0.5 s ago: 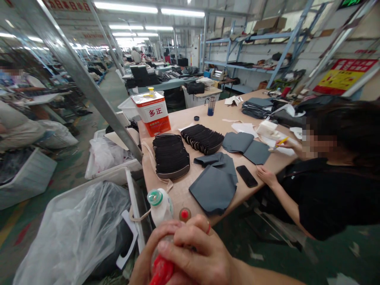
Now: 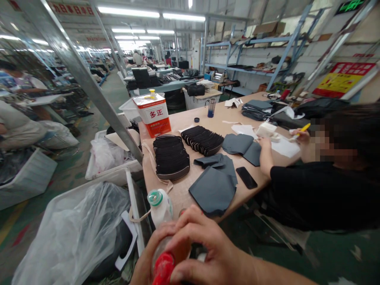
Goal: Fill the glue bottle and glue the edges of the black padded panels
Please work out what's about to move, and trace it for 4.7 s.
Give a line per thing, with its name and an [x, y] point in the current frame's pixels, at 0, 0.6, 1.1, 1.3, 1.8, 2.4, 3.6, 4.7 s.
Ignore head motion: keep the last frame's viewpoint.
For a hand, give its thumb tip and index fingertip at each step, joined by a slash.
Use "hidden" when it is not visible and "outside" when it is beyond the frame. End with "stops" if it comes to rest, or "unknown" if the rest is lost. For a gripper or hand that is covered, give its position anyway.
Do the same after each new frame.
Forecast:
glue bottle with red nozzle cap: [168, 260] [165, 260] [168, 262] [172, 260] [206, 252] [192, 244] [184, 268] [182, 265]
left hand: [173, 271]/[173, 234] outside/[173, 232] outside/[176, 238] outside/[179, 236] outside/[210, 230] [202, 257]/[192, 222] [201, 282]/[193, 231] [204, 281]/[198, 238]
right hand: outside/[168, 253] [174, 248]/[174, 254] [205, 198]/[214, 216] [224, 208]/[233, 224] outside/[209, 234] [211, 257]/[201, 247] [189, 270]/[196, 271] [178, 280]/[178, 269]

